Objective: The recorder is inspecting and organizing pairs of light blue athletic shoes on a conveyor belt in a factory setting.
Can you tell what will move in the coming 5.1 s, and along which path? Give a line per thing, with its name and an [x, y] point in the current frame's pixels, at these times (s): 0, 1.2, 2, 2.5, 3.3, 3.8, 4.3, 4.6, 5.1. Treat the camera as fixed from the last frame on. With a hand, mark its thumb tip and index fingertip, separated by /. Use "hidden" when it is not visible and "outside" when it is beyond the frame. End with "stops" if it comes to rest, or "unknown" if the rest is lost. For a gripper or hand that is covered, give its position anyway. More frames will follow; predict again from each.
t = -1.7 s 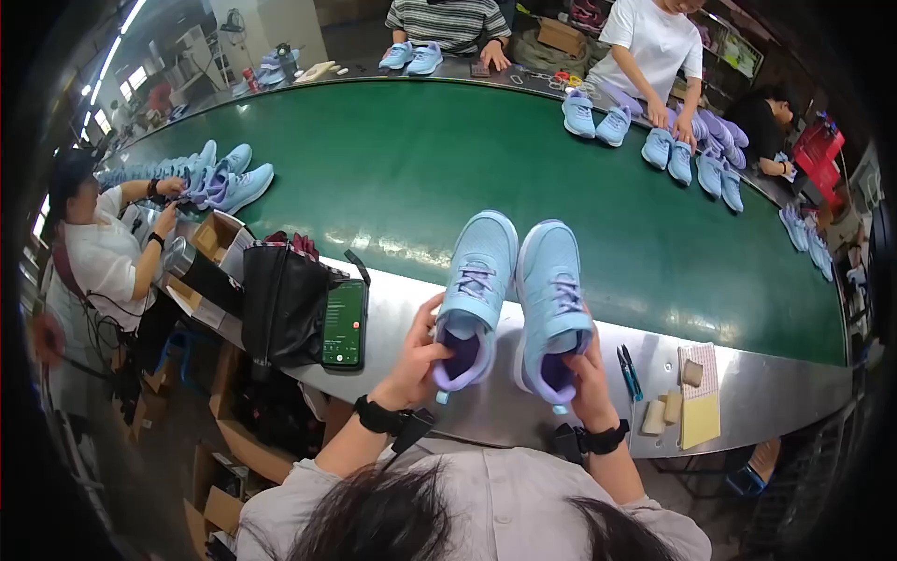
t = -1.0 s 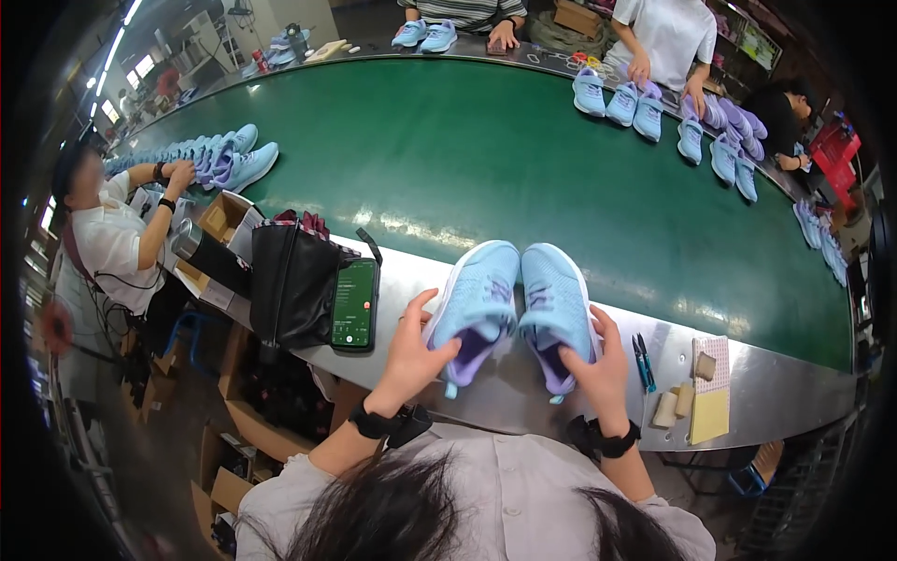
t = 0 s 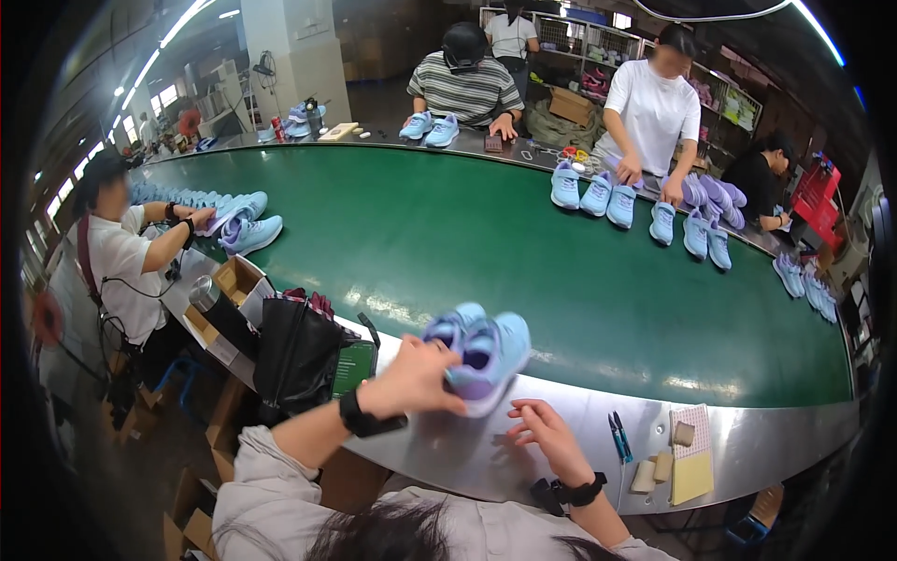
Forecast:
light blue athletic shoe: [451, 331] [345, 250] stops
light blue athletic shoe: [492, 362] [420, 254] stops
left hand: [459, 410]/[452, 371] [509, 355]/[504, 355] [515, 358]/[509, 356] [520, 359]/[515, 357] [530, 362]/[523, 360] [534, 362]/[527, 360] unknown
right hand: [531, 409]/[517, 405] [518, 345]/[512, 347] [523, 347]/[517, 348] [530, 347]/[524, 349] [538, 350]/[532, 351] [542, 349]/[535, 351] [544, 350]/[539, 352] [549, 347]/[545, 348] [553, 341]/[546, 345]

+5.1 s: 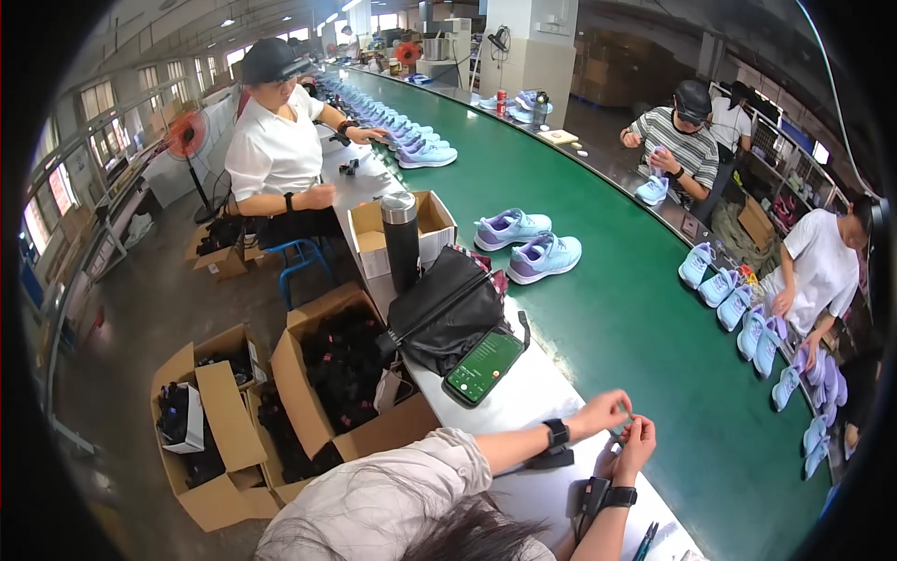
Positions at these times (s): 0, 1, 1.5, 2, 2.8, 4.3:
left hand: [623, 411]/[622, 403] outside outside unknown
right hand: [640, 418]/[632, 418] [640, 428]/[633, 427] [641, 428]/[634, 427] [645, 430]/[638, 429] [647, 434]/[641, 433] [652, 439]/[645, 438]

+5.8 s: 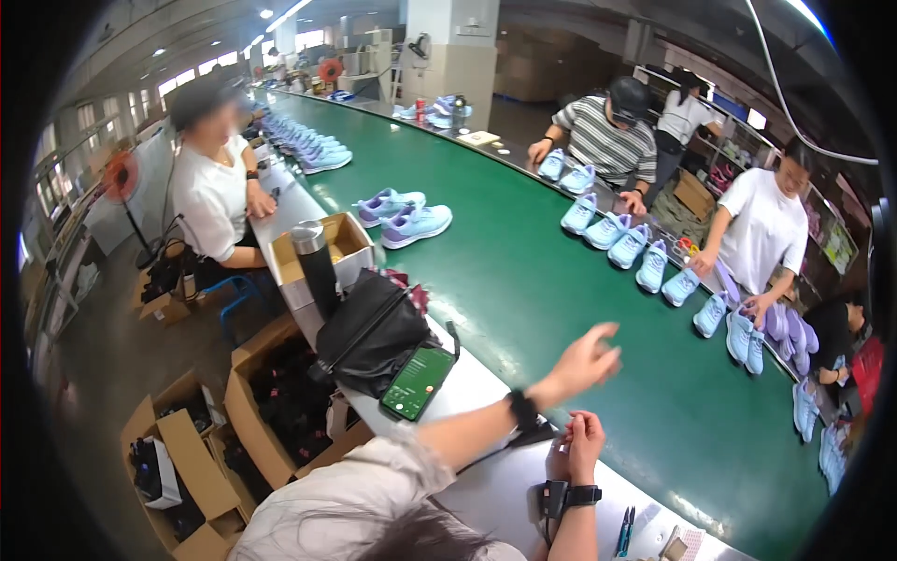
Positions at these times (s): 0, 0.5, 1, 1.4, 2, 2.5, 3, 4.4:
left hand: [615, 352]/[613, 331] [643, 240]/[628, 188] [618, 337]/[620, 306] [599, 319]/[600, 297] [584, 355]/[591, 354] [576, 388]/[579, 388] [577, 375]/[583, 355] [571, 359]/[575, 348]
right hand: [579, 416]/[572, 416] [589, 414]/[581, 415] [496, 453]/[486, 437] [497, 446]/[482, 427] [582, 396]/[576, 410] [590, 395]/[582, 407] [592, 393]/[584, 404] [591, 407]/[582, 414]

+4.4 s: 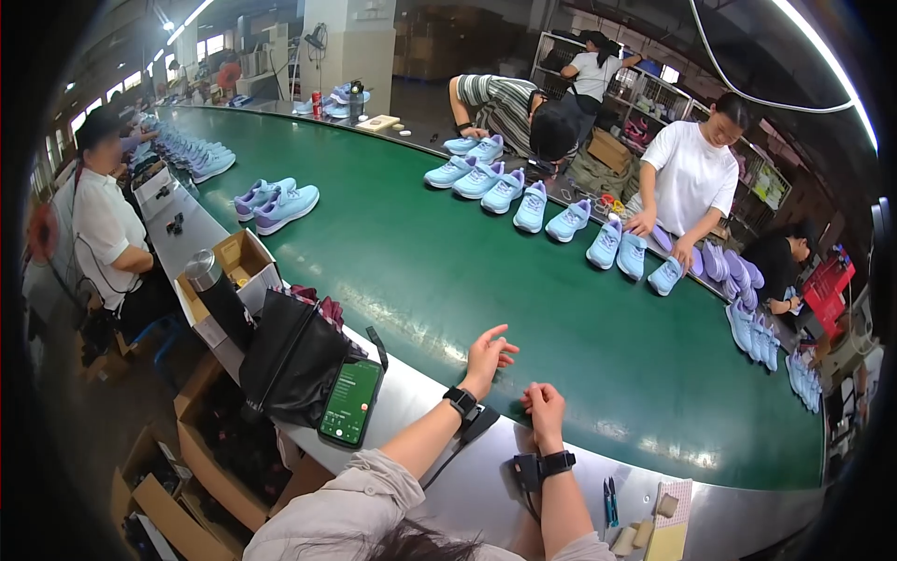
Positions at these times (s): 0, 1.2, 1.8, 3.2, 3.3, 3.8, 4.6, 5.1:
light blue athletic shoe: [503, 192] [503, 192] [448, 164] [496, 344] [504, 343] [527, 344] [465, 424] [463, 421]
light blue athletic shoe: [531, 208] [531, 208] [527, 205] [564, 376] [565, 377] [564, 370] [530, 412] [538, 423]
left hand: [502, 340]/[505, 327] [549, 420]/[552, 416] [539, 387]/[544, 389] [547, 330]/[538, 321] [544, 332]/[535, 327] [517, 356]/[500, 345] [453, 451]/[467, 434] [427, 462]/[423, 420]
right hand: [534, 384]/[527, 392] [486, 205]/[496, 201] [504, 214]/[524, 219] [558, 387]/[554, 408] [556, 387]/[553, 408] [560, 381]/[569, 386] [541, 452]/[524, 433] [543, 489]/[572, 455]

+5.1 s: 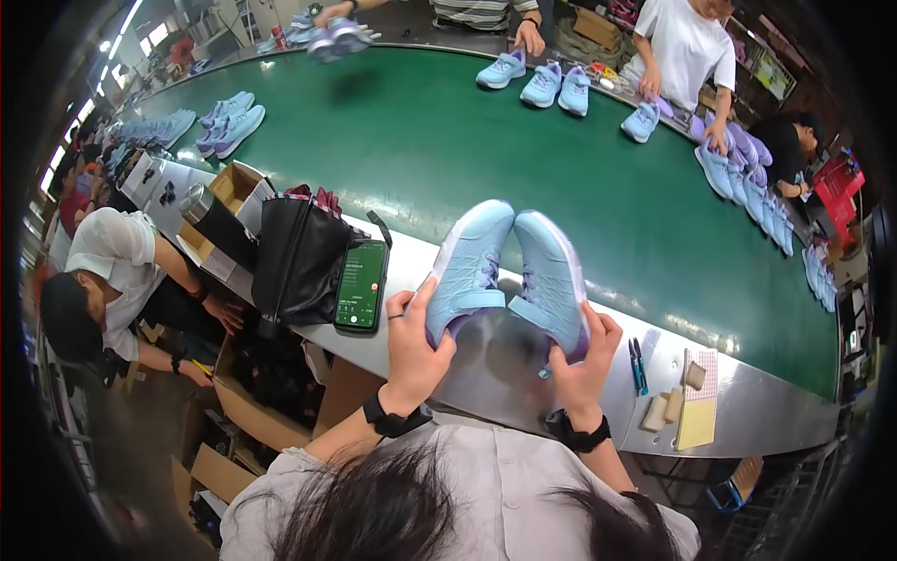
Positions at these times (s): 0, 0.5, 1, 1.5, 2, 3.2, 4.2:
light blue athletic shoe: [467, 272] [470, 284] [466, 284] [466, 264] [408, 147] [348, 137] [348, 137]
light blue athletic shoe: [551, 280] [555, 294] [531, 295] [523, 283] [452, 161] [354, 142] [354, 142]
light blue athletic shoe: [500, 70] [500, 70] [500, 70] [500, 70] [500, 70] [500, 70] [574, 94]
light blue athletic shoe: [541, 84] [541, 84] [541, 84] [541, 84] [541, 84] [541, 84] [612, 107]
left hand: [442, 330]/[429, 282] [449, 328]/[434, 281] [467, 337]/[437, 292] [523, 352]/[508, 317] [439, 189]/[426, 155] [546, 210]/[545, 215] [556, 219]/[555, 225]
right hand: [564, 349]/[588, 307] [566, 332]/[588, 300] [551, 331]/[557, 309] [547, 323]/[548, 305] [537, 333]/[536, 327] [583, 132]/[578, 131] [592, 111]/[596, 109]

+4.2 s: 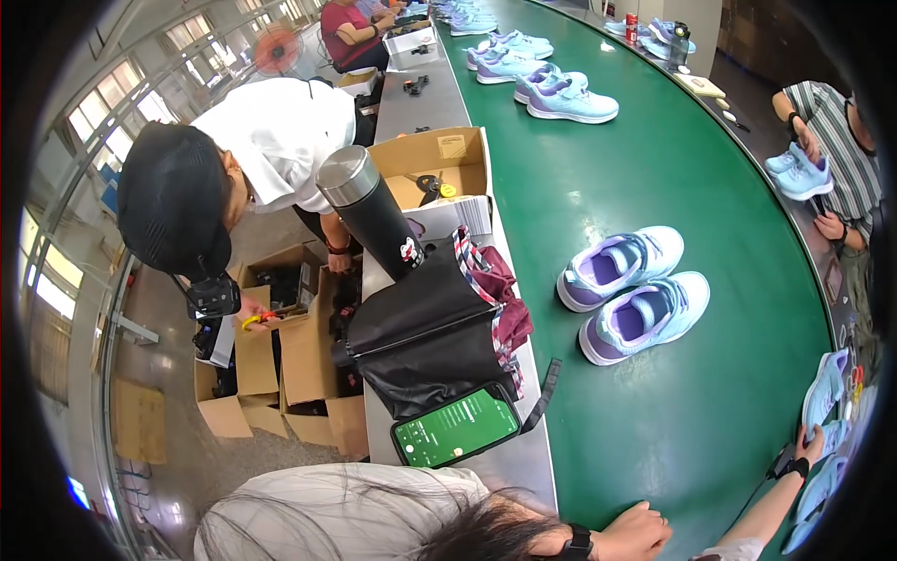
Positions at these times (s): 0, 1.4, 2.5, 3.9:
light blue athletic shoe: [824, 393] [660, 513] outside outside
light blue athletic shoe: [827, 442] outside outside outside
left hand: [660, 548]/[653, 549] [634, 505]/[666, 490] [451, 556]/[495, 560] outside
right hand: [816, 426]/[820, 425] outside outside outside

